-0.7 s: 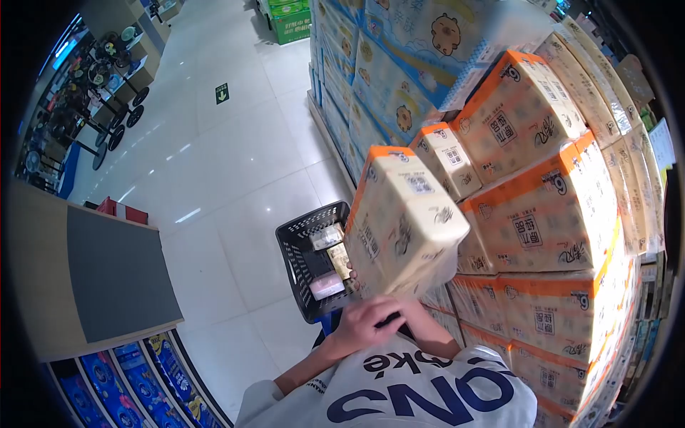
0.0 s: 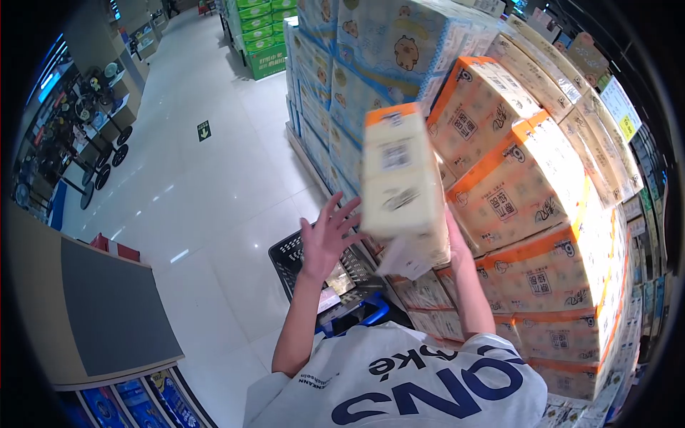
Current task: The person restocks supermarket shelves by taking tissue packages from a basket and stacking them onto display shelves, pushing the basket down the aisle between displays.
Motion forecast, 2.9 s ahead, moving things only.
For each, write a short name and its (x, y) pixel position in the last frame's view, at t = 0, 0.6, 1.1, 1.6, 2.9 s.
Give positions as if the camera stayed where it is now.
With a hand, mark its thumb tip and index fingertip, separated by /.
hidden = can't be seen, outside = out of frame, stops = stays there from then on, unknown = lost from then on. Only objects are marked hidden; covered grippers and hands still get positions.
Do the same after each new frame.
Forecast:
cream tissue pack with orange trim: (402, 187) (384, 218) (390, 171) (426, 133) (418, 131)
left hand: (305, 218)/(342, 197) (321, 236)/(341, 223) (338, 206)/(350, 190) (383, 171)/(402, 162) (390, 167)/(398, 159)
right hand: (439, 209)/(422, 207) (492, 177)/(453, 175) (427, 218)/(453, 178) (438, 201)/(467, 168) (448, 196)/(479, 173)

